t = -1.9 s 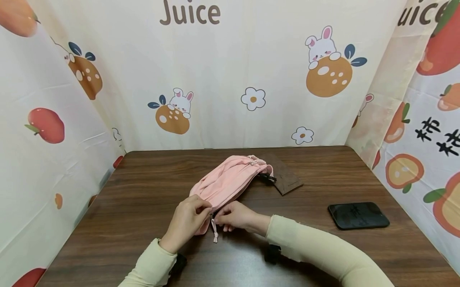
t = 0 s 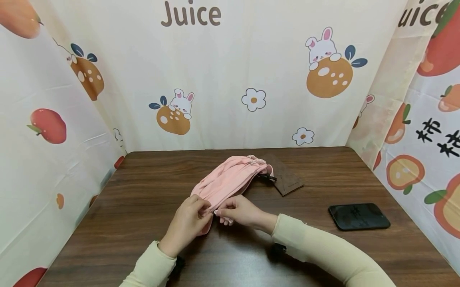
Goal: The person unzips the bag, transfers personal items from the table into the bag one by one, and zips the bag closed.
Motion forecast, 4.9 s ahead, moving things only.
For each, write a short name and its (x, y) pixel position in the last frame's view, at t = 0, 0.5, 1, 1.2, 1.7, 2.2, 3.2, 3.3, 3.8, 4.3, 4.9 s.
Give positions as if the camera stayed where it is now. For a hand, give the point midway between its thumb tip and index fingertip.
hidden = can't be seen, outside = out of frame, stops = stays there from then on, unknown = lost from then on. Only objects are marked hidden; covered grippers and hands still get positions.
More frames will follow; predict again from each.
left hand: (209, 213) (209, 215) (208, 216) (204, 214) (204, 216) (202, 217) (198, 216) (197, 216) (196, 221) (200, 226) (201, 227)
right hand: (218, 218) (222, 215) (227, 210) (231, 204) (236, 201) (247, 192) (265, 182) (267, 181) (271, 186) (271, 184) (262, 178)

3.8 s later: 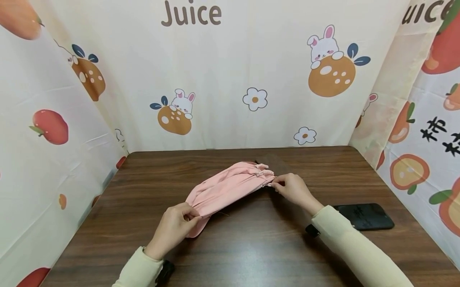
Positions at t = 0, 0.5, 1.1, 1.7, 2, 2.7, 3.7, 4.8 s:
pink waist bag: (226, 189) (227, 190) (227, 191) (228, 189) (231, 178) (221, 186) stops
left hand: (198, 222) (201, 226) (202, 227) (228, 202) (249, 184) (265, 174) (265, 174) (259, 172)
right hand: (273, 186) (273, 184) (264, 178) stops

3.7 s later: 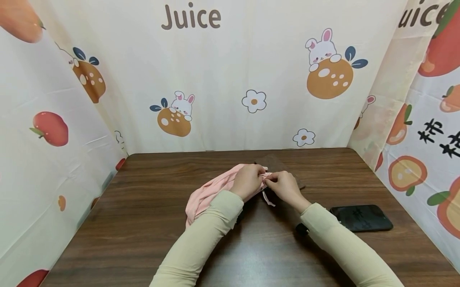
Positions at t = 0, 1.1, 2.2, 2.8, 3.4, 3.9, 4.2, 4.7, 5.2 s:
pink waist bag: (219, 187) (217, 188) (233, 197) (231, 197) (228, 195) stops
left hand: (264, 176) (258, 174) (245, 176) (239, 178) (233, 183) (226, 187) (223, 188) (216, 196) (208, 198)

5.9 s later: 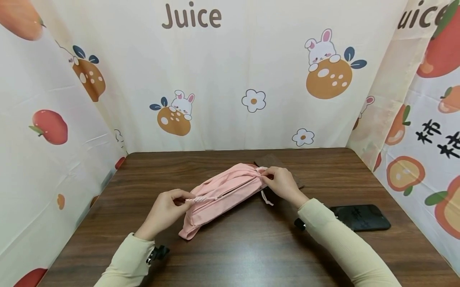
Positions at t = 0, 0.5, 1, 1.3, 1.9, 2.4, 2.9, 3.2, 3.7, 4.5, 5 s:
left hand: (194, 202) (184, 211) (175, 214) (172, 216) (160, 223) (168, 222) (178, 223) (186, 206) (206, 198) (213, 201) (210, 197)

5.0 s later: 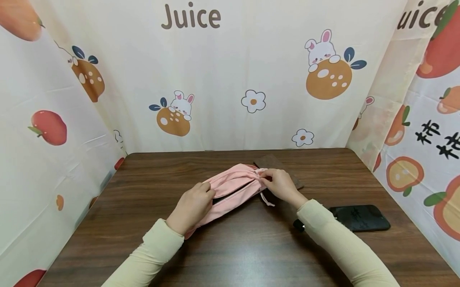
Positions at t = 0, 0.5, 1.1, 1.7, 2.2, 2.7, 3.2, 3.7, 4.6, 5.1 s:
brown long wallet: (277, 164) (277, 164) (277, 164) (277, 164) (277, 164) (282, 178) (281, 176) (281, 173) (292, 166) (291, 166)
right hand: (259, 181) (259, 181) (258, 182) (275, 167) (285, 166) (286, 171) (287, 171) (290, 169) (304, 160) (302, 164)

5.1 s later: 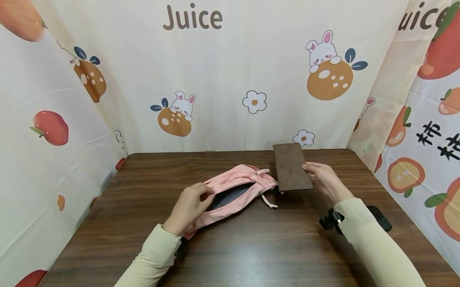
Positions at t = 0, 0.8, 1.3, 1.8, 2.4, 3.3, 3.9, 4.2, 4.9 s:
brown long wallet: (292, 167) (277, 187) (265, 202) (255, 220) (243, 216) (237, 207) (236, 203) (235, 200) (232, 202)
right hand: (303, 164) (291, 186) (277, 203) (268, 217) (256, 213) (250, 203) (250, 205) (251, 201) (245, 202)

